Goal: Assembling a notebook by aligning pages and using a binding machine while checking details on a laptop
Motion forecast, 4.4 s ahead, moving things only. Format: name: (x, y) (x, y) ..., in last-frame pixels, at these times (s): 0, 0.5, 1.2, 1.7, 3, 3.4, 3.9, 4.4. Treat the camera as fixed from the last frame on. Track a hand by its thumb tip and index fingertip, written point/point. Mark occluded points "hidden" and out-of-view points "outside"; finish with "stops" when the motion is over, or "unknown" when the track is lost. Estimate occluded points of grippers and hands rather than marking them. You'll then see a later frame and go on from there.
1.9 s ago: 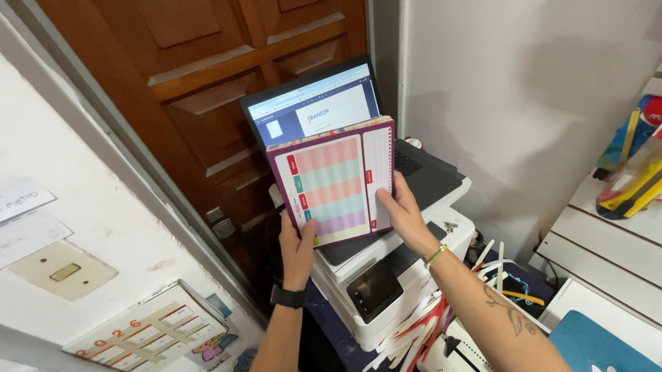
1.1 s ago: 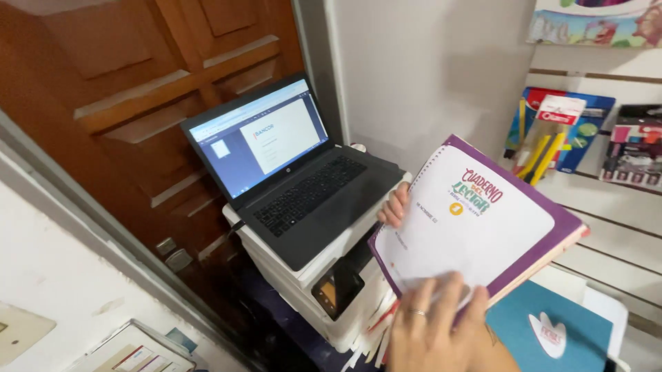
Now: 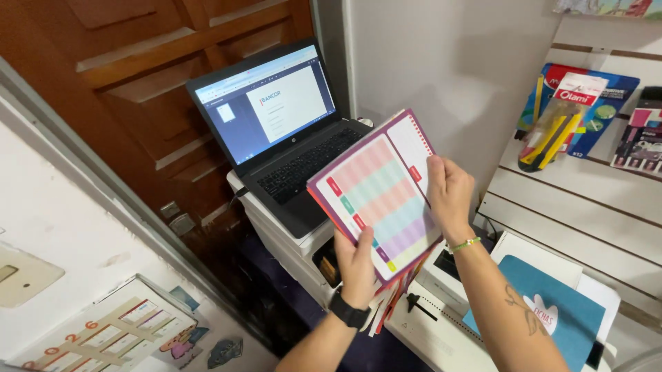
purple-covered stack of punched notebook pages: (378, 200) (304, 162) (523, 187) (574, 313) outside outside (554, 370) (524, 327)
teal Fichas cover with pages: (543, 313) (543, 313) (543, 313) (543, 313) (543, 313) (544, 311) (497, 300) (484, 291)
left hand: (369, 228)/(350, 207) (285, 190)/(264, 168) (499, 228)/(505, 221) (535, 280)/(512, 216) outside/(503, 344) (486, 321)/(485, 322) (466, 334)/(466, 334) (472, 338)/(476, 331)
right hand: (435, 158)/(444, 185) (358, 140)/(346, 134) (483, 226)/(509, 210) (648, 319)/(654, 299) outside outside outside (536, 352)/(532, 346)

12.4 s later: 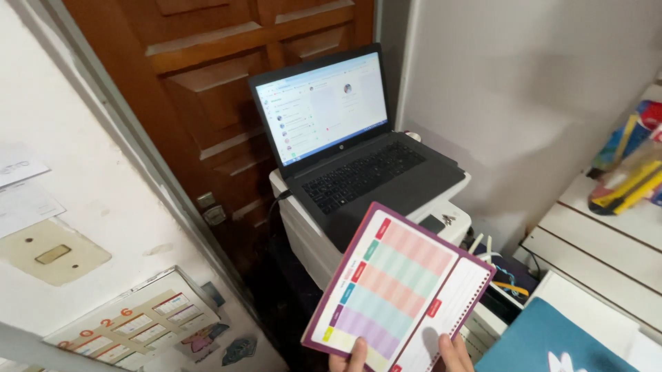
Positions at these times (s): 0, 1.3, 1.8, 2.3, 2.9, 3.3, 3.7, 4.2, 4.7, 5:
purple-covered stack of punched notebook pages: (398, 295) (356, 192) (350, 193) stops
teal Fichas cover with pages: (559, 344) (559, 344) (559, 344) (559, 344) outside outside outside outside outside outside
left hand: (362, 338)/(346, 320) (335, 230)/(317, 250) (335, 223)/(315, 245) (406, 345)/(407, 358) (498, 350)/(500, 339) outside/(532, 362) outside (491, 320)/(491, 335) outside outside

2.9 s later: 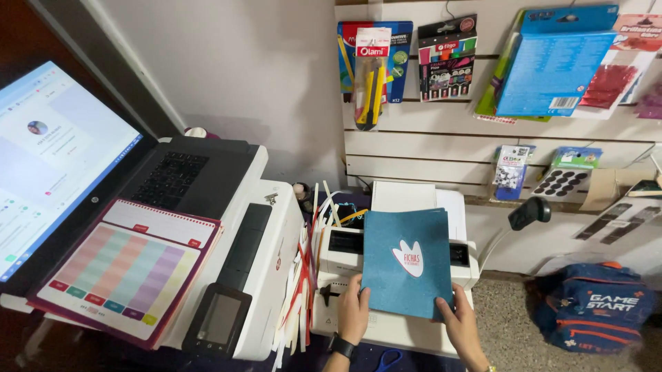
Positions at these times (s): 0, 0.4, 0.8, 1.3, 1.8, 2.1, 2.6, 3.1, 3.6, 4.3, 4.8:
teal Fichas cover with pages: (408, 262) (419, 256) (421, 254) (398, 228) (415, 276) (407, 263) (428, 257) (436, 249) (375, 216) (437, 244) (433, 245)
left hand: (366, 288)/(365, 276) (398, 299)/(389, 279) (415, 322)/(414, 301) (349, 269)/(356, 281) (409, 303)/(416, 300) (409, 298)/(409, 304) (425, 321)/(414, 304) (401, 288)/(397, 287) (334, 257)/(334, 243) (429, 315)/(428, 286) (413, 309)/(422, 274)
right hand: (439, 299)/(441, 286) (443, 303)/(444, 289) (457, 294)/(437, 291) (446, 304)/(444, 290) (444, 304)/(444, 290) (449, 301)/(443, 288) (445, 313)/(447, 293) (447, 305)/(438, 299) (448, 304)/(439, 296) (453, 301)/(439, 302) (461, 298)/(442, 291)

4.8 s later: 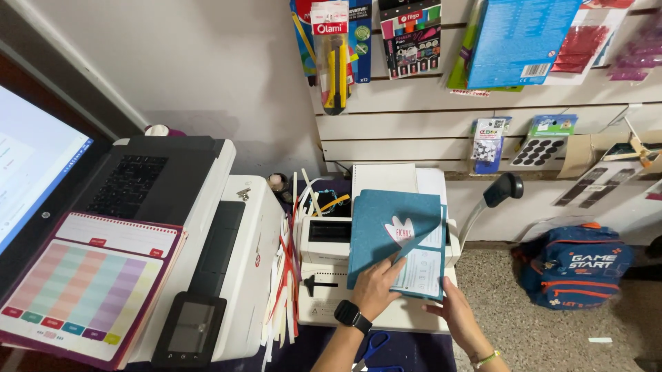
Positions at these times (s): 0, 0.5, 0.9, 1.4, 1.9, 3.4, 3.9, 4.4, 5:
teal Fichas cover with pages: (395, 240) (389, 241) (396, 247) (396, 247) (395, 251) (395, 248) (397, 247) (389, 247) (287, 237)
stack of teal-bordered printed pages: hidden hidden hidden hidden hidden hidden hidden (418, 280) (386, 183)
left hand: (398, 292)/(404, 257) (389, 265)/(410, 272) (408, 291)/(404, 296) (409, 290)/(404, 296) (410, 308)/(411, 292) (403, 281)/(421, 272) (416, 290)/(411, 296) (399, 275)/(404, 265) (262, 272)/(234, 270)
right hand: (444, 277)/(426, 271) (452, 277)/(435, 266) (452, 274)/(433, 271) (451, 275)/(431, 272) (448, 275)/(432, 270) (432, 281)/(428, 275) (436, 279)/(427, 276) (431, 277)/(426, 275) (413, 205)/(411, 200)

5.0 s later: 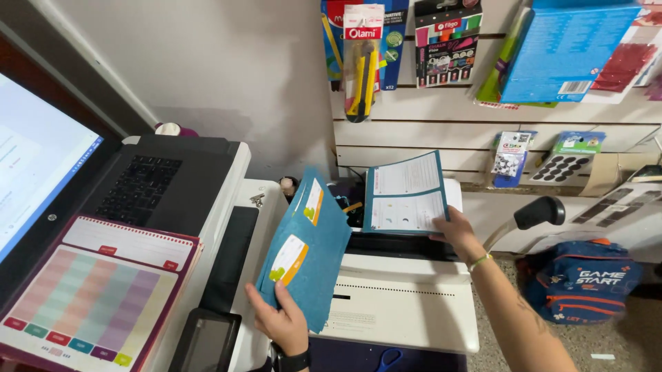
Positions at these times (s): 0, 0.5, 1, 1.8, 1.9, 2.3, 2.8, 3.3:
teal Fichas cover with pages: (305, 250) (303, 251) (369, 248) (421, 211) (416, 212) (413, 221) (413, 223) (410, 218)
left hand: (279, 286)/(250, 284) (274, 285)/(234, 284) (384, 291)/(382, 286) (369, 213)/(328, 188) (375, 216)/(352, 191) (374, 222)/(363, 203) (375, 219)/(368, 203) (375, 220)/(376, 220)
right hand: (434, 219)/(431, 214) (430, 226)/(434, 223) (455, 227)/(404, 231) (449, 214)/(449, 199) (451, 210)/(449, 195) (430, 222)/(437, 205) (428, 229)/(430, 212) (426, 232)/(421, 228)

